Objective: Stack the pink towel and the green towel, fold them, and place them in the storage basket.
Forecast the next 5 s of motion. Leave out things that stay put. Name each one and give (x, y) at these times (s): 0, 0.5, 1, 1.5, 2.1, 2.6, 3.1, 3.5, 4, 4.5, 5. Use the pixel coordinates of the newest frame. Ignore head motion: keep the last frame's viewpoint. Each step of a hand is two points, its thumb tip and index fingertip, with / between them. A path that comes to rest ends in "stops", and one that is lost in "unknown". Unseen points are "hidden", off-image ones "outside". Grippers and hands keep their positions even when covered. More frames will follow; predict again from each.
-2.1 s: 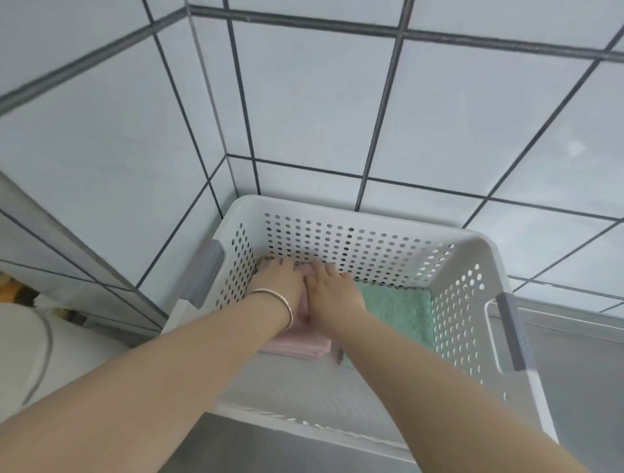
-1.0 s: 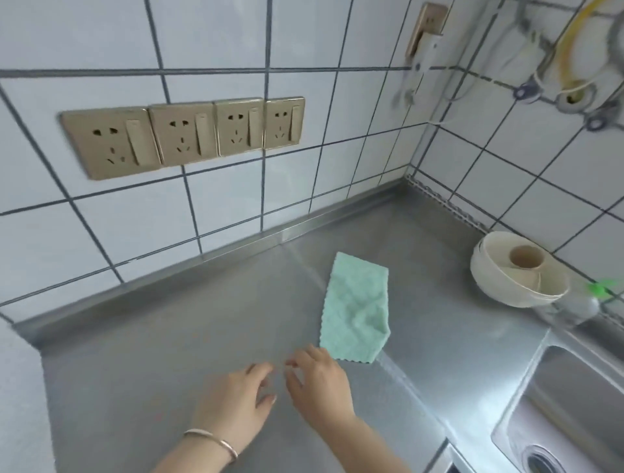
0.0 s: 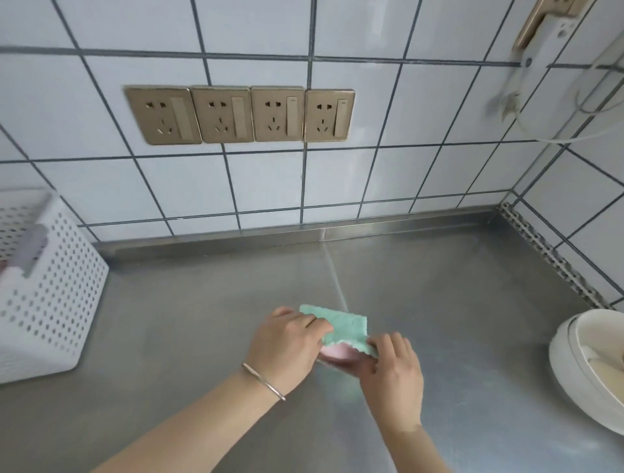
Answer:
green and pink two-sided towel: (338, 336) (247, 370) (204, 271) (233, 373) (240, 390) (237, 394) (231, 377) (230, 370) (225, 414) (231, 394) (229, 392)
left hand: (312, 341)/(322, 342) (104, 318)/(131, 300) outside outside (133, 337)/(133, 350) (134, 330)/(132, 332) outside/(196, 470) outside/(156, 464) (105, 465)/outside (138, 376)/(133, 373) (142, 369)/(131, 377)
right hand: (376, 357)/(372, 352) (276, 329)/(289, 350) (253, 258)/(239, 256) outside/(282, 432) (286, 322)/(287, 322) (289, 320)/(293, 317) outside/(219, 452) (300, 459)/(278, 430) (291, 421)/(301, 421) (286, 361)/(294, 361) (285, 355)/(294, 356)

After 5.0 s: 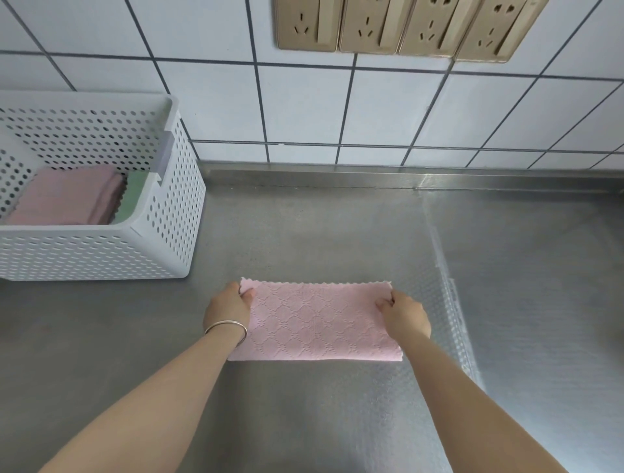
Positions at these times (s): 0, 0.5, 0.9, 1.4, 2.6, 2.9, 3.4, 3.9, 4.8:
green and pink two-sided towel: (316, 321) (321, 320) (319, 320) (284, 316) (277, 321) (279, 320) (279, 320) (286, 337) (60, 142)
left hand: (249, 287)/(236, 292) (315, 329)/(313, 302) (341, 340)/(331, 298) (330, 298)/(329, 317) (252, 320)/(238, 294) (278, 329)/(269, 304) (276, 319)/(270, 292) (250, 335)/(247, 342) (20, 138)/(34, 134)
right hand: (382, 299)/(387, 301) (407, 328)/(409, 332) (394, 347)/(393, 346) (320, 342)/(321, 334) (294, 358)/(295, 317) (287, 316)/(299, 309) (284, 318)/(291, 302) (317, 339)/(324, 346) (118, 140)/(113, 143)

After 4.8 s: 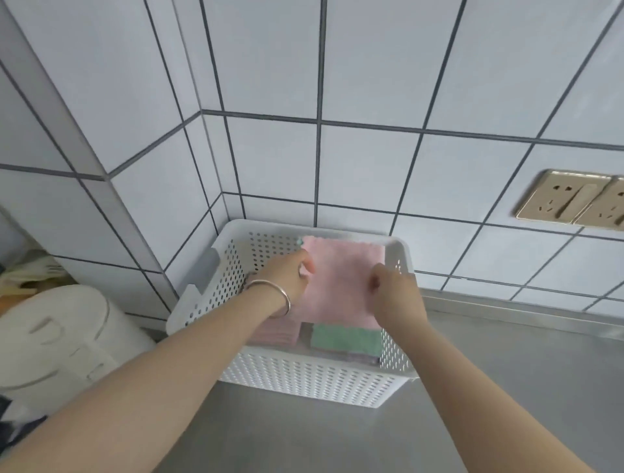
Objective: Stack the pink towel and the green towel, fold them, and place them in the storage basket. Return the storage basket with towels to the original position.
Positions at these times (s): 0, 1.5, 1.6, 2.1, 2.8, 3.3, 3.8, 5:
green and pink two-sided towel: (339, 281) (340, 323) (341, 325) stops
white perforated storage basket: (297, 317) (297, 317) (297, 317) (297, 317) (297, 317) (297, 317) (297, 317) (315, 326)
left hand: (303, 272)/(313, 269) (317, 309)/(319, 293) (312, 323)/(316, 304) (309, 328)/(311, 313) (284, 303)/(293, 283) (286, 330)/(295, 288) (295, 337)/(298, 296) (230, 264)/(226, 259)
right hand: (386, 285)/(372, 284) (361, 311)/(373, 296) (363, 310)/(375, 299) (358, 315)/(360, 325) (346, 315)/(363, 315) (315, 313)/(319, 277) (305, 333)/(312, 290) (444, 305)/(440, 329)

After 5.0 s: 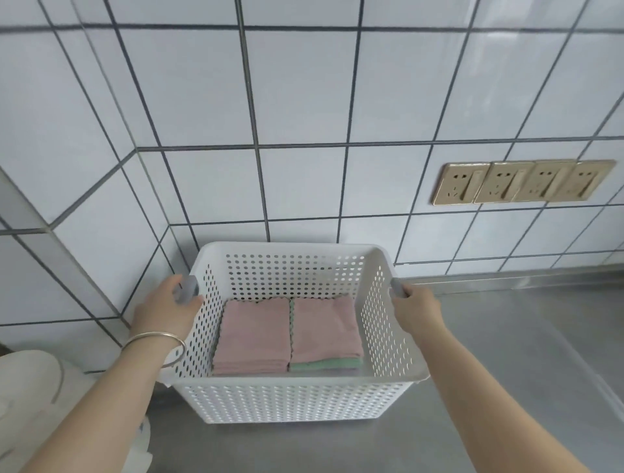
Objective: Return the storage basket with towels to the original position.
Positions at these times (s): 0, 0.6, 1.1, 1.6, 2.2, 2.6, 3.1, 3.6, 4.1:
white perforated storage basket: (294, 332) outside hidden hidden hidden hidden hidden hidden hidden
left hand: (198, 292)/(192, 288) (511, 371)/(539, 392) outside unknown
right hand: (401, 287)/(402, 309) outside unknown

